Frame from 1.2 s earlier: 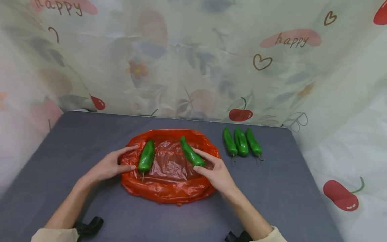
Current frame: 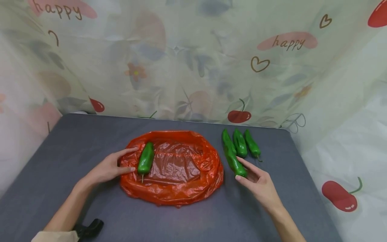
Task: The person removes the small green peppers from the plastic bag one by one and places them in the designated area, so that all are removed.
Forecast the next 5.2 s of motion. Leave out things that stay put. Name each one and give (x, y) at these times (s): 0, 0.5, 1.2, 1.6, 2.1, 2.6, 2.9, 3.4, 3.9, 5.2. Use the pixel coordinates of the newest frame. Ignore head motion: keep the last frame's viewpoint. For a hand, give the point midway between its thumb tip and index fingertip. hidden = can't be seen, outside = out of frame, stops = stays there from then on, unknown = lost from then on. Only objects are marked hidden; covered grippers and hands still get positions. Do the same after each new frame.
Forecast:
small green pepper: (235, 163) (246, 168) (244, 172) (242, 172) stops
right hand: (235, 165) (243, 170) (241, 174) (240, 174) (242, 172) (237, 164) (228, 160) (213, 154) (190, 151) (154, 153)

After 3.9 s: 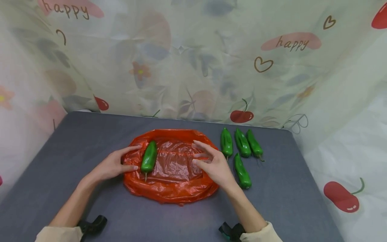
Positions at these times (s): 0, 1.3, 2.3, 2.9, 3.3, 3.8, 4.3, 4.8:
small green pepper: (149, 157) (149, 157) (148, 156) (149, 156) (154, 155) (160, 154) (169, 154) (180, 154)
right hand: (193, 149) (157, 151) (147, 154) (148, 155) (154, 153) (162, 149) (171, 150) (182, 151)

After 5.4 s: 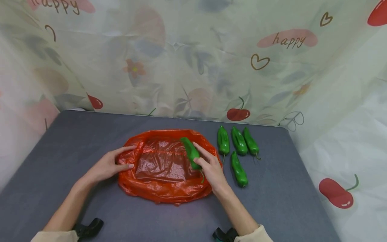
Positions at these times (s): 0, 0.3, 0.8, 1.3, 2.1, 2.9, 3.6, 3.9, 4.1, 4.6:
small green pepper: (192, 153) (200, 153) (217, 153) (231, 157) (248, 159) (256, 166) stops
left hand: (138, 155) (137, 154) (138, 154) (138, 154) (138, 155) (138, 155) (138, 155) (138, 154) (138, 153) (132, 148)
right hand: (194, 149) (203, 150) (219, 151) (233, 154) (250, 158) (257, 164) (254, 166) (255, 164) (257, 164) (261, 164)

